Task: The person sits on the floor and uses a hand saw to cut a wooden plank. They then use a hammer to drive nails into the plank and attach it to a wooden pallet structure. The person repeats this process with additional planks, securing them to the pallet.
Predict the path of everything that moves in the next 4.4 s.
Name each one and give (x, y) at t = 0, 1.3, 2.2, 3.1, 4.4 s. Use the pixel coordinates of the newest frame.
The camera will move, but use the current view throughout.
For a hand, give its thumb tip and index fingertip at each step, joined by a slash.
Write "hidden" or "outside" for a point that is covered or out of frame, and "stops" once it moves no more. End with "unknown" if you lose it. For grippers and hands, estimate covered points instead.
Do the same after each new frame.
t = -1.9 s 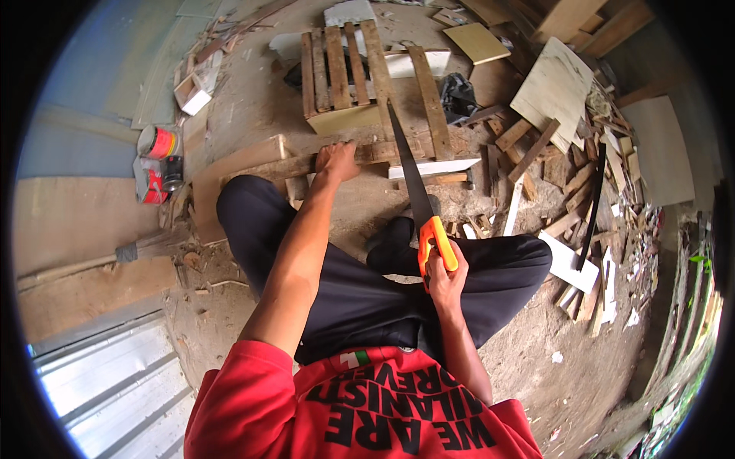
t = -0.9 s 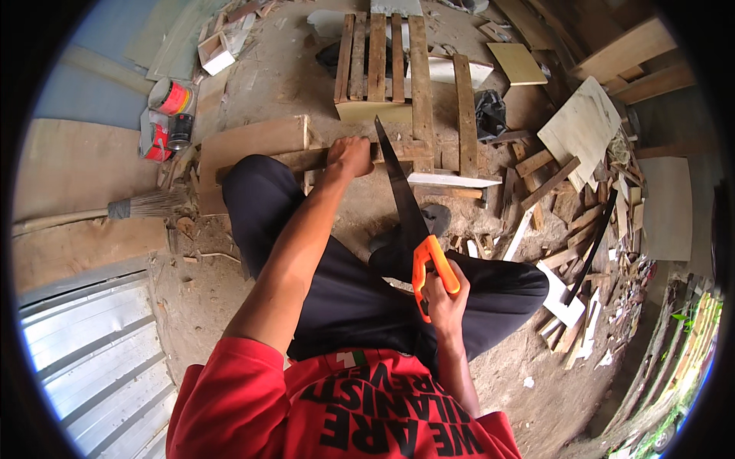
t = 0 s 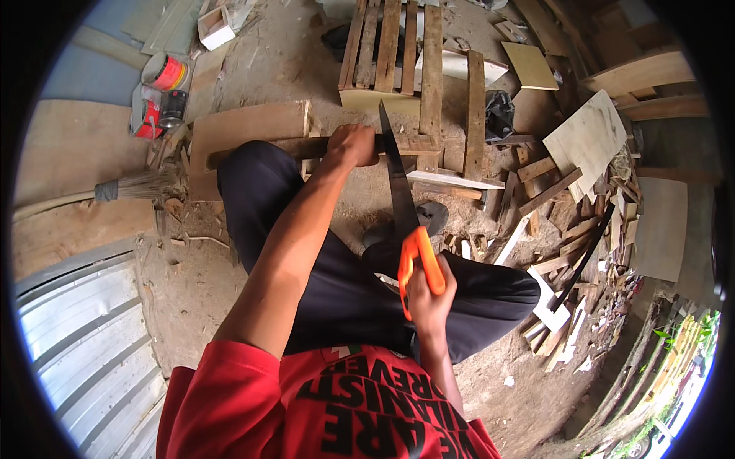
hand saw with orange handle: (405, 209) (407, 237) (410, 227) (406, 228) (406, 212)
long wooden plank: (322, 147) (332, 135) (325, 148) stops
right hand: (421, 273)/(419, 265) (419, 307)/(422, 296) (420, 286)/(424, 286) (412, 283)/(415, 285) (417, 259)/(413, 264)

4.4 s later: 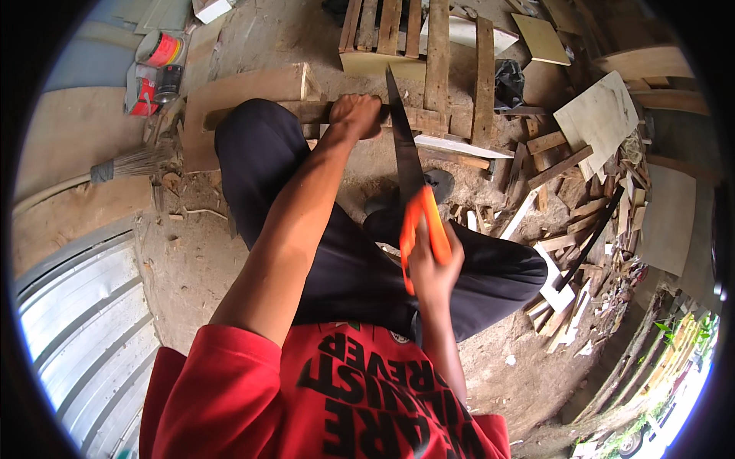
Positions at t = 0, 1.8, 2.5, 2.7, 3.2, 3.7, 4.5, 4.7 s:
hand saw with orange handle: (409, 174) (404, 164) (421, 164) (417, 187) (516, 176) (503, 182) stops
long wooden plank: (322, 112) (319, 117) (334, 110) (330, 88) (354, 120) (360, 136) (386, 126) (381, 128)
short wooden offcut: hidden hidden hidden hidden hidden (475, 152) (511, 202) (513, 200)
left hand: (374, 127)/(367, 116) (365, 128)/(364, 118) (390, 119)/(390, 108) (375, 88)/(369, 76) (407, 125)/(400, 99) (416, 146)/(423, 122) (473, 164)/(474, 143) (471, 159)/(472, 139)
right hand: (420, 226)/(416, 231) (415, 206)/(413, 217) (414, 218)/(420, 226) (417, 262)/(422, 265) (487, 194)/(495, 201) (498, 182)/(498, 171) (534, 202)/(523, 196) (541, 200)/(530, 191)

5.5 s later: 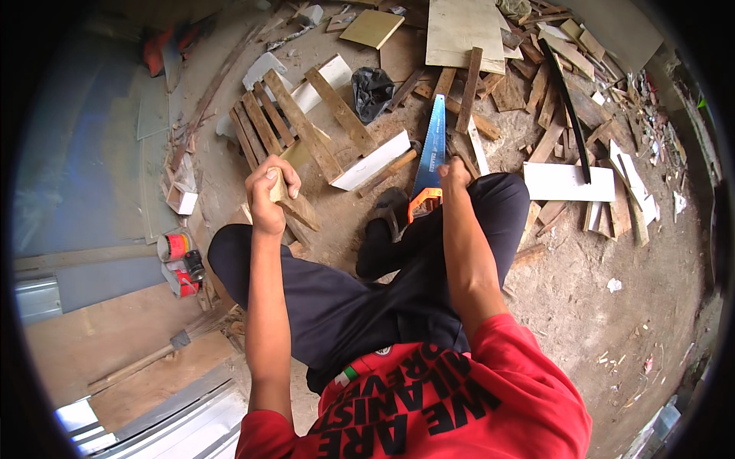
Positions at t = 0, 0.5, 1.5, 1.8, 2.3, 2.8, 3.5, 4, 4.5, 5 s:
long wooden plank: (289, 201) (300, 191) (388, 142) (371, 147) (385, 126) (391, 120) (419, 114) (423, 124) (436, 130) (427, 130)
claw hammer with wooden handle: (390, 171) (393, 168) (428, 134) (461, 123) (449, 173) (440, 164) outside (461, 123) (585, 122) (445, 162)
left hand: (272, 173)/(287, 181) (285, 188)/(264, 182) (379, 158)/(391, 131) (371, 148)/(381, 127) (398, 126)/(399, 113) (405, 123)/(408, 120) (426, 121)/(425, 118) (427, 132)/(430, 128) stops
right hand: (453, 155)/(450, 158) (390, 178)/(391, 165) (430, 130)/(426, 134) (464, 117)/(462, 115) (459, 175)/(462, 163) (450, 174)/(458, 160) (495, 126)/(501, 87) (484, 162)/(481, 156) (552, 217)/(522, 153) (472, 209)/(460, 195)

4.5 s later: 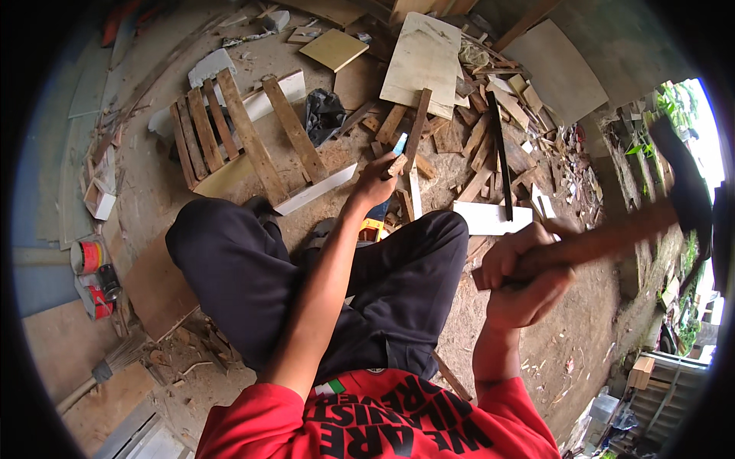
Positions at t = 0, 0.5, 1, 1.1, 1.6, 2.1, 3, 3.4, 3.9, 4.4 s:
long wooden plank: (393, 169) (386, 168) (399, 180) (399, 180) (395, 172) (394, 173) (389, 180) (391, 185) (388, 173) (388, 187)
claw hammer with wooden handle: (609, 239) (449, 217) (587, 258) (591, 309) (473, 237) (604, 248) (421, 205) (425, 220) (432, 221) (424, 223)
left hand: (390, 176)/(396, 171) (388, 173)/(393, 169) (396, 177)/(398, 175) (399, 176)/(400, 174) (405, 179)/(400, 164) (396, 179)/(396, 166) (404, 183)/(393, 171) (403, 191)/(394, 174) (411, 184)/(395, 168) (406, 196)/(393, 181)
right hand: (552, 268)/(520, 219) (446, 250)/(429, 236) (549, 294)/(503, 261) (544, 315)/(504, 274) (460, 269)/(437, 262) (530, 283)/(496, 238) (433, 244)/(428, 255) (443, 255)/(438, 262) (427, 261)/(424, 260) (433, 253)/(438, 253)

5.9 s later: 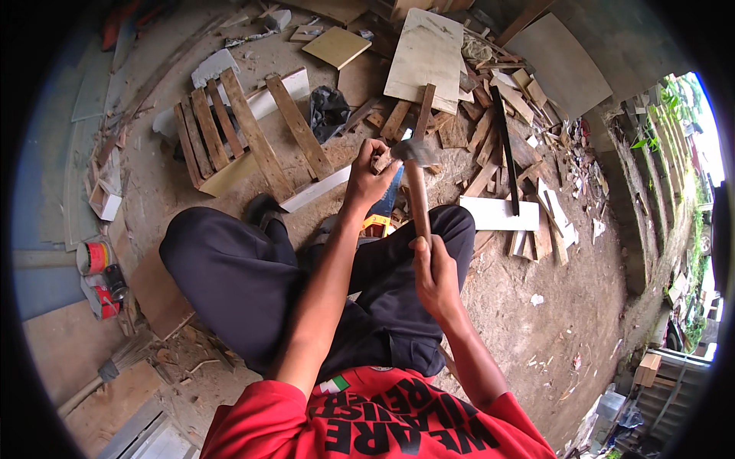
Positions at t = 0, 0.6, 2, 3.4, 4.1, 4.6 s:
long wooden plank: (380, 163) (383, 161) (393, 165) (394, 171) (385, 170) (394, 170)
claw hammer with wooden handle: (419, 204) (446, 205) (435, 194) (567, 247) (421, 221) (438, 220)
left hand: (398, 161)/(386, 152) (393, 162)/(390, 155) (400, 163)/(396, 156) (400, 167)/(397, 164) (394, 171)/(394, 163) (402, 170)/(401, 164)
right hand: (425, 241)/(419, 246) (445, 244)/(435, 258) (441, 233)/(429, 245) (506, 281)/(467, 268) (436, 253)/(428, 272) (450, 253)/(444, 277)

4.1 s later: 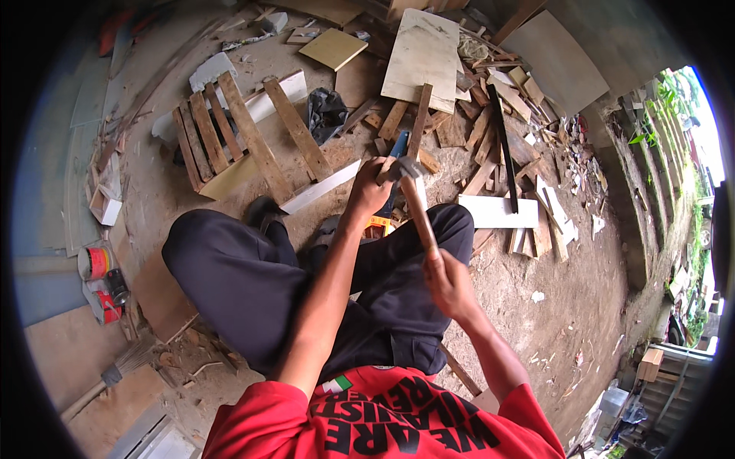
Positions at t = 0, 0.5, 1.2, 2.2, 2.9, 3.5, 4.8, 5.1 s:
long wooden plank: (385, 171) (394, 171) (402, 175) (405, 179) (385, 154) (311, 148) (331, 124) (331, 119)
claw hammer with wooden handle: (421, 220) (438, 220) (560, 198) (576, 174) (459, 180) (416, 180) hidden hidden
left hand: (394, 172)/(394, 163) (402, 170)/(400, 165) (404, 174)/(406, 170) (408, 178)/(411, 168) (402, 163)/(385, 134) (283, 70)/(277, 81) (317, 106)/(316, 107) (321, 107)/(315, 103)
right hand: (436, 252)/(429, 271) (450, 252)/(445, 276) (534, 252)/(497, 254) (552, 227)/(516, 241) (450, 198)/(450, 210) (393, 178)/(398, 175) (363, 168)/(362, 169) (363, 162)/(361, 162)

